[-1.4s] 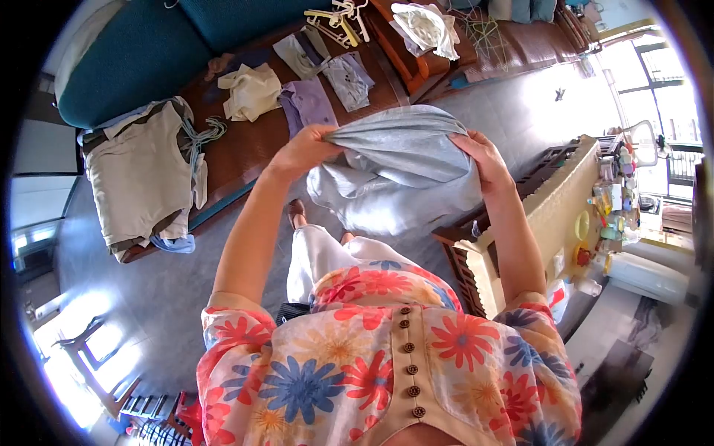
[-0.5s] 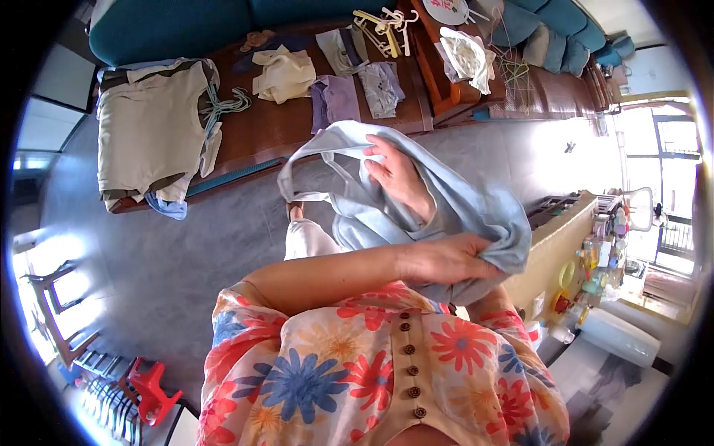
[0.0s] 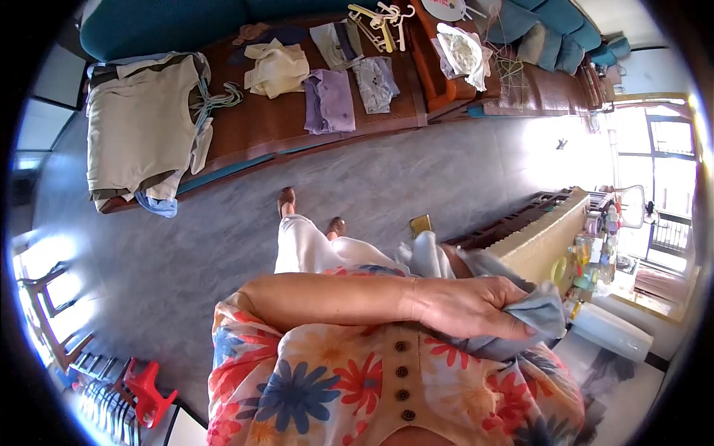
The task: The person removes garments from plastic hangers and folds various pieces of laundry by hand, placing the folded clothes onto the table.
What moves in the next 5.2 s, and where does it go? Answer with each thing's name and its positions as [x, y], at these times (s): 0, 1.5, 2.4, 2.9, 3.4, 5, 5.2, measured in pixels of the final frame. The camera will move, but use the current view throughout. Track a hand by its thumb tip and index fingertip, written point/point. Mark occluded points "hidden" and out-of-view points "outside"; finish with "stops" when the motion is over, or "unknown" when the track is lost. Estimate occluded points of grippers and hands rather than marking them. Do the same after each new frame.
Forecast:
light blue-gray tank top: [485, 279] [378, 157] [419, 167] [420, 180] [421, 166] [420, 150] [441, 154]
left hand: [529, 337]/[528, 340] [331, 112]/[334, 109] [401, 108]/[397, 115] [422, 160]/[434, 137] [375, 126]/[380, 122] [338, 94]/[333, 86] [331, 116]/[334, 104]
right hand: [408, 235]/[423, 211] [500, 193]/[506, 182] [471, 141]/[464, 140] [462, 147]/[457, 138] [474, 165]/[469, 146] [534, 180]/[531, 173] [550, 176]/[546, 169]

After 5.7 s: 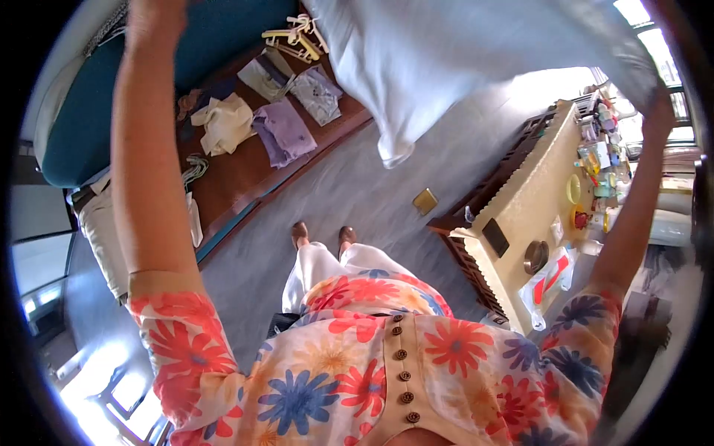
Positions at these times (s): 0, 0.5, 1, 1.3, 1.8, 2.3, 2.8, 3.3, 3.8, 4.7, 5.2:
light blue-gray tank top: [469, 45] [375, 229] [378, 177] [400, 171] [447, 177] [325, 184] [390, 196] [384, 174] [292, 179] [358, 173] [362, 185]
left hand: outside [257, 184]/[265, 184] [369, 125]/[380, 112] [317, 201]/[323, 190] [352, 180]/[355, 176] [379, 213]/[390, 201] [285, 211]/[287, 207] [324, 171]/[335, 161] [339, 206]/[317, 185] [291, 192]/[295, 178] [304, 246]/[303, 238]
right hand: [627, 91]/[629, 82] [498, 232]/[496, 232] [409, 174]/[402, 162] [447, 148]/[435, 140] [537, 143]/[534, 128] [405, 189]/[411, 186] [468, 155]/[471, 158] [440, 157]/[435, 143] [363, 147]/[348, 150] [431, 123]/[428, 118] [468, 124]/[461, 121]

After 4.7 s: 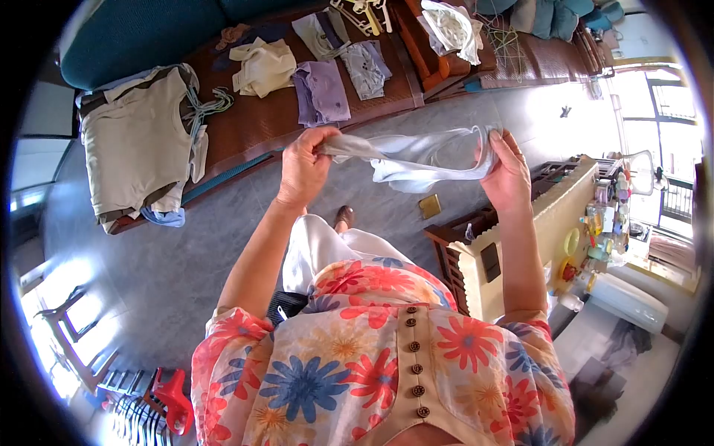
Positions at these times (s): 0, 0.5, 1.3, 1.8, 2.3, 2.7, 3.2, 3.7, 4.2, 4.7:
light blue-gray tank top: [411, 156] [417, 169] [390, 184] [439, 167] [488, 198] [503, 194] [392, 191] [424, 194] [441, 194] [466, 212]
left hand: [330, 153]/[340, 140] [342, 213]/[340, 205] [437, 196]/[423, 170] [366, 153]/[386, 140] [389, 158]/[391, 152] [397, 182]/[394, 175] [424, 163]/[430, 151] [340, 215]/[342, 206] [367, 139]/[369, 133] [362, 172]/[360, 169]
right hand: [497, 134]/[495, 129] [526, 149]/[520, 143] [498, 167]/[490, 142] [504, 187]/[497, 183] [598, 216]/[599, 206] [592, 218]/[591, 211] [437, 178]/[439, 181] [458, 172]/[457, 164] [522, 228]/[529, 219] [535, 213]/[536, 204]

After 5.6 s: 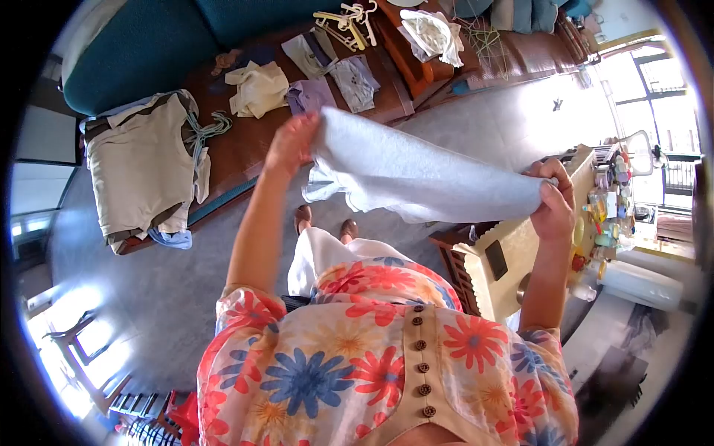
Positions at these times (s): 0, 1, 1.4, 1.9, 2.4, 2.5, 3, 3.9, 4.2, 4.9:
light blue-gray tank top: [418, 176] [458, 202] [448, 179] [403, 137] [399, 130] [397, 135] [377, 149] [401, 219] [419, 228] [397, 171]
left hand: [321, 124]/[326, 123] [390, 183]/[390, 188] [353, 121]/[351, 124] [344, 76]/[339, 82] [321, 40]/[329, 29] [320, 55]/[330, 44] [285, 84]/[295, 78] [314, 217]/[318, 221] [334, 209]/[346, 221] [291, 149]/[291, 140]
right hand: [543, 185]/[542, 179] [543, 208]/[542, 202] [552, 172]/[555, 170] [515, 161]/[523, 163] [511, 159]/[519, 162] [510, 161]/[519, 164] [499, 188]/[497, 180] [502, 260]/[478, 227] [520, 245]/[494, 208] [517, 189]/[512, 181]

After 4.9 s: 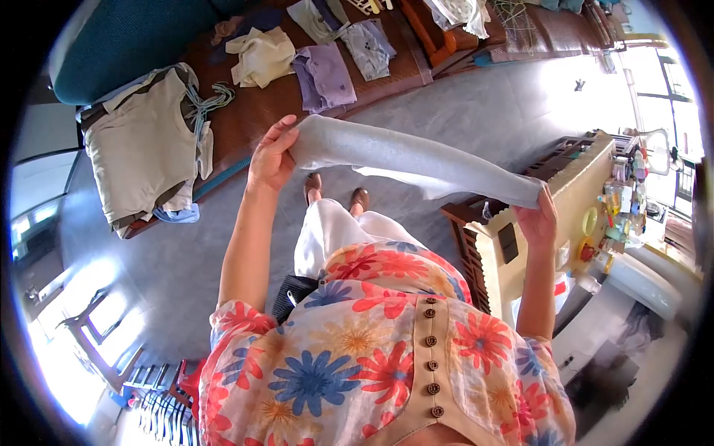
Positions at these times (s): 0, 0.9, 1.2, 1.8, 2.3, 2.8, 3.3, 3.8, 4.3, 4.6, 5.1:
light blue-gray tank top: [415, 159] [388, 148] [396, 206] [407, 229] [412, 239] [422, 188] [406, 170] [380, 241] [407, 218] [417, 157] [393, 153]
left hand: [295, 131]/[296, 120] [311, 105]/[315, 92] [297, 185]/[299, 174] [314, 235]/[318, 222] [339, 267]/[349, 256] [326, 164]/[330, 158] [304, 192]/[310, 186] [307, 293]/[310, 283] [317, 218]/[316, 226] [378, 186]/[378, 196] [414, 181]/[418, 187]
right hand: [542, 189]/[538, 180] [491, 180]/[484, 179] [505, 218]/[497, 218] [508, 233]/[501, 233] [497, 265]/[492, 266] [525, 194]/[522, 193] [509, 186]/[506, 194] [471, 294]/[466, 292] [490, 217]/[485, 222] [459, 185]/[455, 188] [421, 193]/[425, 182]

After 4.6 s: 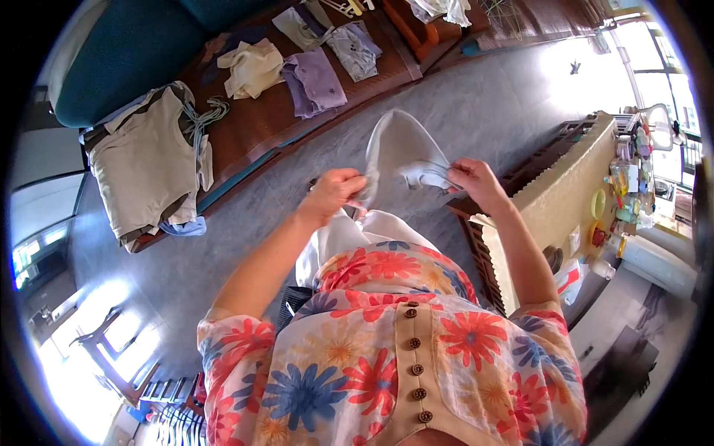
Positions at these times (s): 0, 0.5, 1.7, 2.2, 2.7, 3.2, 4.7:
light blue-gray tank top: [402, 147] [375, 145] [430, 123] [402, 313] [388, 231] [351, 204] [303, 81]
left hand: [364, 180]/[365, 190] [399, 170]/[405, 177] [370, 107]/[378, 95] [315, 323]/[376, 312] [311, 226]/[358, 218] [301, 235]/[289, 190] [277, 146]/[278, 150]
right hand: [448, 172]/[445, 175] [407, 181]/[410, 171] [489, 143]/[483, 130] [509, 336]/[497, 335] [449, 224]/[431, 221] [408, 207]/[403, 184] [322, 71]/[325, 73]

